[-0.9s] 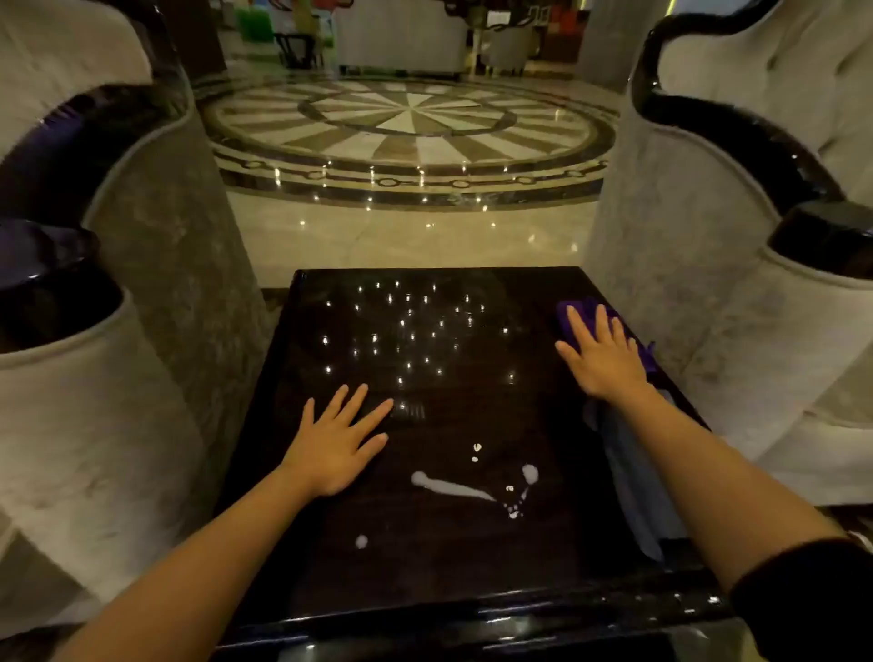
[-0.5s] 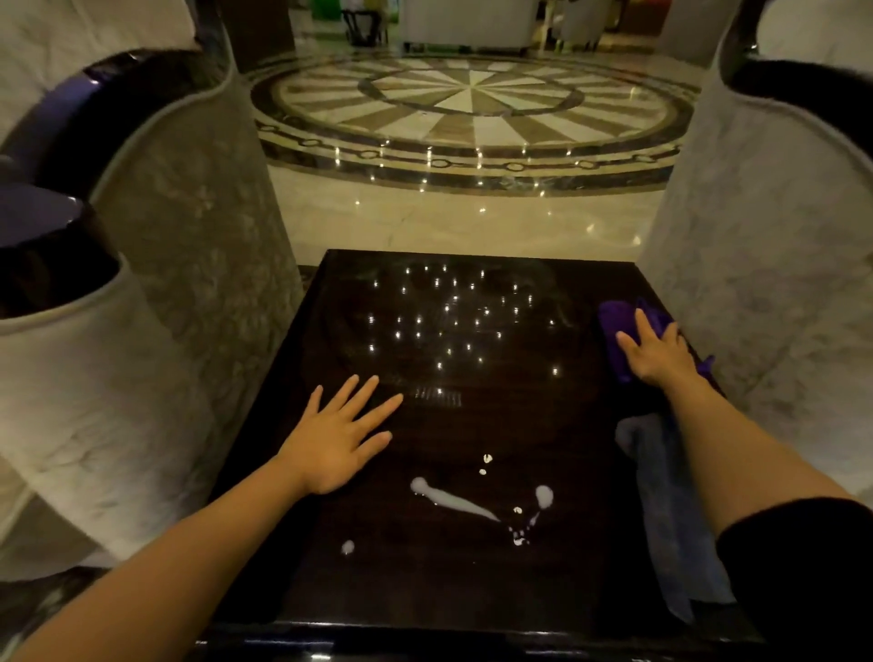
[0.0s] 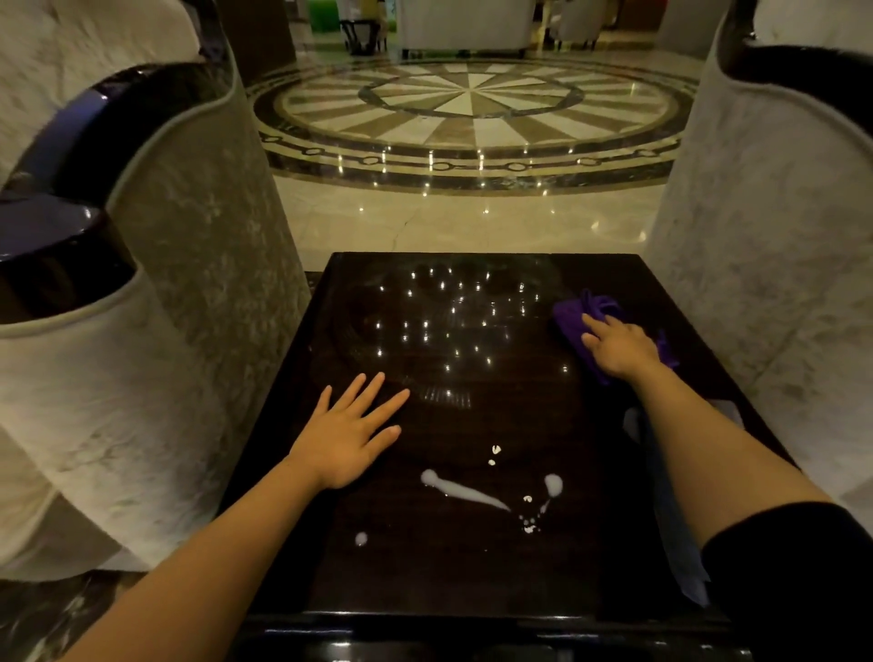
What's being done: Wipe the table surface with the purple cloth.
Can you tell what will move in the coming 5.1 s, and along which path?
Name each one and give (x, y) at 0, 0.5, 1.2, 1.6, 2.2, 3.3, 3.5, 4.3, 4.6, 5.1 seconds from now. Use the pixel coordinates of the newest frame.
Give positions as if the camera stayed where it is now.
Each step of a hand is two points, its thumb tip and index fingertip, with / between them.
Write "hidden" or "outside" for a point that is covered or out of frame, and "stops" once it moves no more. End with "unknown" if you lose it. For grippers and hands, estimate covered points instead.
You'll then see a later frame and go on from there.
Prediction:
purple cloth: (602, 336) (523, 390) (535, 530) (569, 617) (554, 435) (405, 494) (410, 535) outside (702, 605) (649, 350)
left hand: (397, 426)/(398, 380) (396, 426)/(400, 386) (365, 466)/(373, 424) (357, 482)/(367, 437) (354, 478)/(363, 436) (349, 488)/(363, 441) (355, 488)/(363, 441) (353, 483)/(361, 439) (353, 480)/(361, 436) (420, 382)/(420, 353)
right hand: (585, 331)/(588, 312) (517, 398)/(498, 375) (543, 550)/(509, 517) (574, 636)/(536, 601) (565, 436)/(542, 385) (396, 510)/(366, 488) (408, 549)/(370, 537) outside (693, 603)/(644, 556) (646, 332)/(638, 309)

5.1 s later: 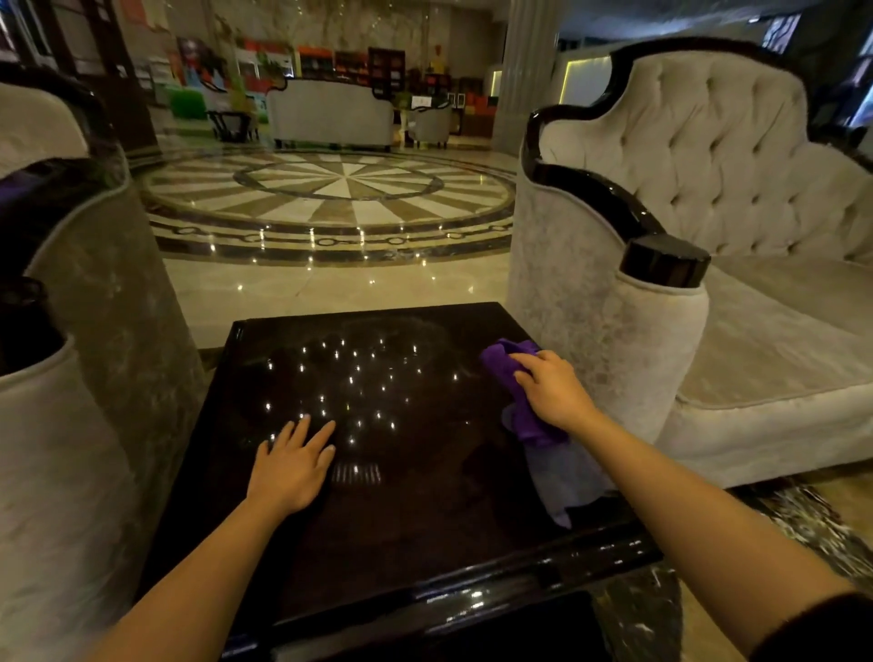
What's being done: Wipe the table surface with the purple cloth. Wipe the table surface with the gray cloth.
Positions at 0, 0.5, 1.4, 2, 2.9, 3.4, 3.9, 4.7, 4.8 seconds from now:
gray cloth: (562, 463) (562, 463) (562, 463) (517, 458) (385, 477) (397, 653) (477, 595) (507, 475) (503, 502)
left hand: (331, 447)/(329, 419) (328, 465)/(327, 430) (329, 466)/(327, 432) (321, 475)/(320, 435) (287, 530)/(282, 484) stops
right hand: (517, 373)/(510, 356) (517, 356)/(521, 350) (527, 446)/(539, 402) (505, 431)/(489, 402) (356, 487)/(344, 459) outside/(334, 626) (442, 569)/(414, 553) (469, 482)/(462, 444) (471, 512)/(453, 471)

